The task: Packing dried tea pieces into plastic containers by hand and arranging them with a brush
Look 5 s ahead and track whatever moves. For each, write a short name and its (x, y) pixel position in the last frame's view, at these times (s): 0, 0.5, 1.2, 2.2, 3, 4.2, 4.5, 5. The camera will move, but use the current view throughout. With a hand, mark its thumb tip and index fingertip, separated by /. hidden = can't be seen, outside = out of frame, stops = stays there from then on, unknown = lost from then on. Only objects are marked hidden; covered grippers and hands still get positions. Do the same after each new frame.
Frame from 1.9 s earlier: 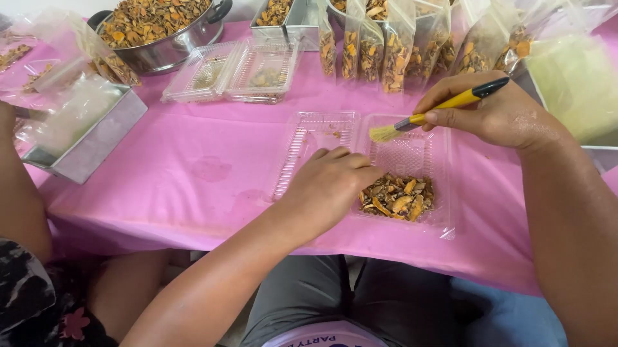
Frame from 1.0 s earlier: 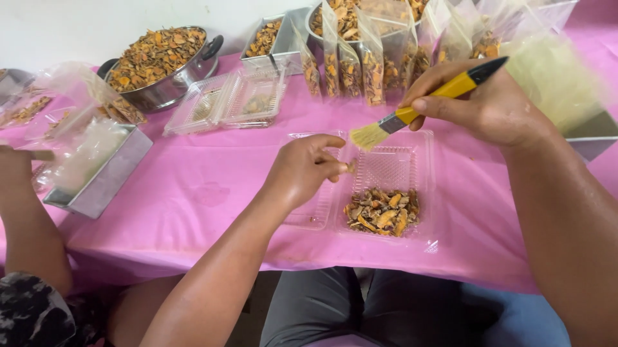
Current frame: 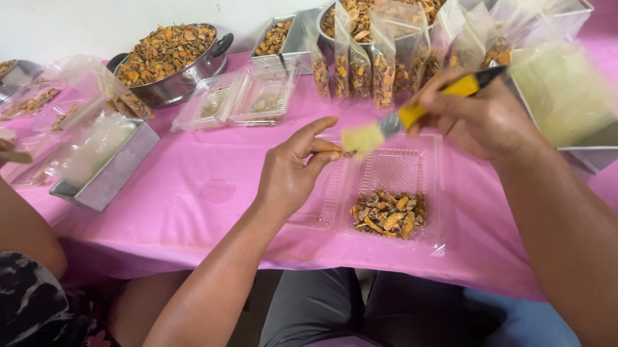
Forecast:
yellow-handled brush: (425, 109) (452, 86) (451, 84) (447, 89) (419, 104) (467, 78) stops
small brown dried tea piece: (349, 152) (366, 154) (385, 157) stops
slim orange dried tea piece: hidden hidden hidden (380, 199) (346, 127) (399, 161) stops
left hand: (335, 155)/(333, 119) (373, 156)/(375, 159) (393, 204)/(404, 205) (383, 188)/(385, 195) (340, 119)/(342, 121) (363, 191)/(383, 196) (373, 214)/(377, 226) (390, 209)/(392, 216)
right hand: (422, 100)/(421, 106) (436, 77)/(442, 82) (434, 76)/(439, 82) (433, 81)/(436, 84) (408, 102)/(404, 101) (458, 62)/(466, 72) (454, 65)/(459, 74) (455, 62)/(459, 73)

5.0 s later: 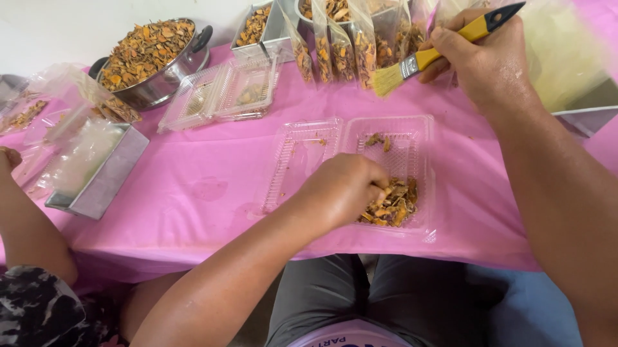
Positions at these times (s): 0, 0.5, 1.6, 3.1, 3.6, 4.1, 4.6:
yellow-handled brush: (444, 50) (385, 114) (410, 84) (426, 69) (387, 114) (386, 102) (410, 77)
thin orange dried tea piece: (380, 196) (320, 122) (331, 128) (375, 143) stops
tiny dried tea piece: hidden hidden hidden hidden (316, 130) (322, 128) (357, 129)
left hand: (380, 193)/(383, 200) (321, 129)/(326, 123) (331, 131)/(327, 129) (333, 196)/(359, 202) (318, 132)/(313, 112) (324, 128)/(314, 103) (357, 128)/(350, 106)
right hand: (433, 33)/(438, 45) (372, 110)/(364, 116) (391, 79)/(390, 87) (412, 54)/(419, 69) (378, 107)/(375, 115) (375, 106)/(369, 103) (388, 78)/(385, 75)

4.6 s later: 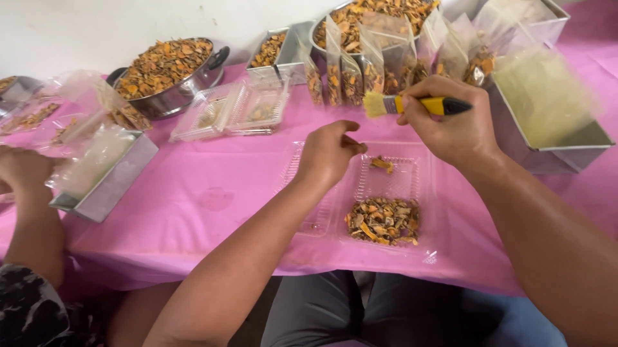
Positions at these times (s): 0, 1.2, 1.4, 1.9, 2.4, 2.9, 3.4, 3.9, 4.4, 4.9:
yellow-handled brush: (417, 105) (421, 105) (419, 111) (387, 144) (420, 111) (443, 93) (438, 95) (436, 97) (428, 105) (410, 125)
oblong orange dried tea piece: hidden (393, 203) (354, 165) (333, 152) (343, 153) (388, 166) hidden hidden hidden hidden
curled brown dried tea piece: hidden hidden hidden hidden hidden hidden hidden hidden (345, 173) (332, 171)
left hand: (363, 149)/(358, 128) (384, 197)/(396, 200) (348, 160)/(352, 162) (329, 154)/(333, 149) (340, 149)/(342, 150) (372, 163)/(375, 165) (365, 227)/(375, 232) (372, 218)/(375, 229) (338, 176)/(342, 181) (328, 174)/(330, 174)
right hand: (397, 105)/(395, 102) (412, 96)/(410, 109) (404, 102)/(401, 105) (374, 146)/(368, 141) (404, 102)/(405, 112) (429, 77)/(438, 91) (427, 83)/(434, 98) (426, 86)/(427, 99) (416, 95)/(412, 106) (403, 125)/(394, 126)

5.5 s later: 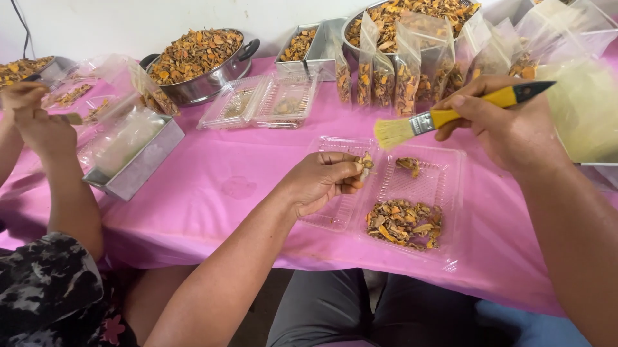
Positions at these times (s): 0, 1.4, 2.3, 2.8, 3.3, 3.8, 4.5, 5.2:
yellow-handled brush: (462, 111) (493, 95) (494, 95) (442, 134) (445, 137) (430, 136) (438, 141) (479, 104)
curled brown dried tea piece: (365, 165) (411, 175) hidden hidden hidden hidden hidden hidden
orange-brown dried tea piece: hidden hidden (395, 204) (362, 158) (355, 152) (355, 156) (357, 149) hidden
left hand: (360, 169)/(366, 168) (396, 190)/(396, 196) (379, 196)/(399, 205) (363, 162)/(364, 151) (352, 153)/(352, 138) (355, 152)/(351, 137) (354, 148)/(350, 134) (411, 158)/(404, 172)
right hand: (450, 101)/(450, 113) (489, 73)/(498, 79) (479, 81)/(489, 93) (433, 128)/(426, 133) (434, 133)/(429, 136) (421, 141)/(413, 133) (426, 139)/(420, 143) (465, 94)/(463, 102)

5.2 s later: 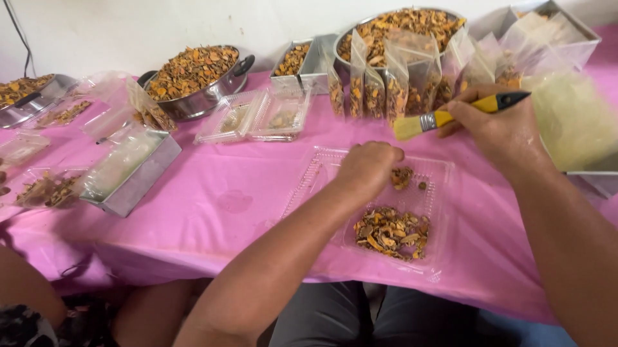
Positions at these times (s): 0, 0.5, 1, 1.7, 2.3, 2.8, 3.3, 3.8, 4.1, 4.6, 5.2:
yellow-handled brush: (461, 113) (452, 119) (443, 126) (437, 127) (457, 112) (454, 114) (452, 117) stops
small dried tea fragment: (346, 190) (347, 190) (342, 183) (364, 158) hidden hidden hidden hidden hidden hidden hidden
left hand: (399, 166)/(393, 179) (342, 194)/(349, 195) (338, 190)/(329, 193) (363, 162)/(363, 160) (388, 182)/(391, 177) (374, 237)/(388, 244) (360, 235)/(372, 245) (361, 237)/(380, 253) (358, 243)/(376, 256) (350, 240)/(371, 254) (351, 242)/(368, 255)
right hand: (447, 104)/(445, 112) (439, 108)/(437, 120) (425, 117)/(429, 124) (423, 123)/(418, 128) (438, 101)/(444, 111) (436, 103)/(442, 115) (435, 106)/(438, 119) (436, 106)/(435, 115) (434, 109)/(435, 119) stops

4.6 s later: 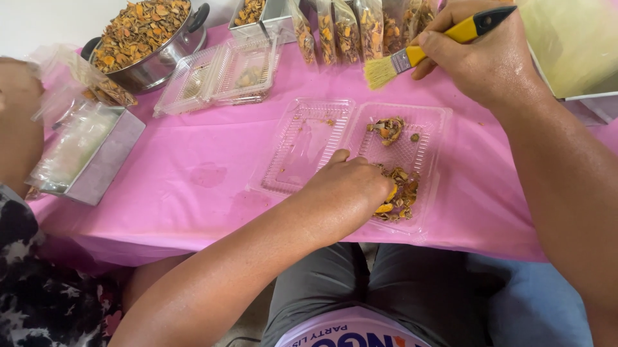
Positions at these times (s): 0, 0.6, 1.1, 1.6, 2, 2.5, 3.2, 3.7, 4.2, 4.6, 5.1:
yellow-handled brush: (438, 45) (439, 46) (448, 35) (421, 84) (412, 100) (414, 70) (417, 87) (422, 70) (398, 95) (400, 106) (412, 69)
large orange dried tea slice: (391, 193) (391, 194) (369, 150) (324, 117) (331, 118) (335, 122) (319, 115) (315, 112) (312, 108) (317, 115) (325, 124)
left hand: (338, 201)/(361, 213) (339, 203)/(358, 214) (363, 167)/(364, 152) (325, 126)/(329, 119) (333, 129)/(333, 117) (339, 135)/(339, 126) (317, 124)/(320, 118) (316, 121)/(319, 114) (322, 124)/(318, 112) (329, 136)/(330, 119) (327, 133)/(325, 122)
right hand: (418, 36)/(418, 48) (421, 39)/(419, 52) (431, 22)/(434, 36) (416, 82)/(409, 89) (400, 98)/(391, 104) (395, 67)/(392, 77) (411, 80)/(402, 89) (415, 63)/(411, 74) (395, 104)/(384, 109) (388, 113)/(378, 116) (395, 58)/(396, 69)

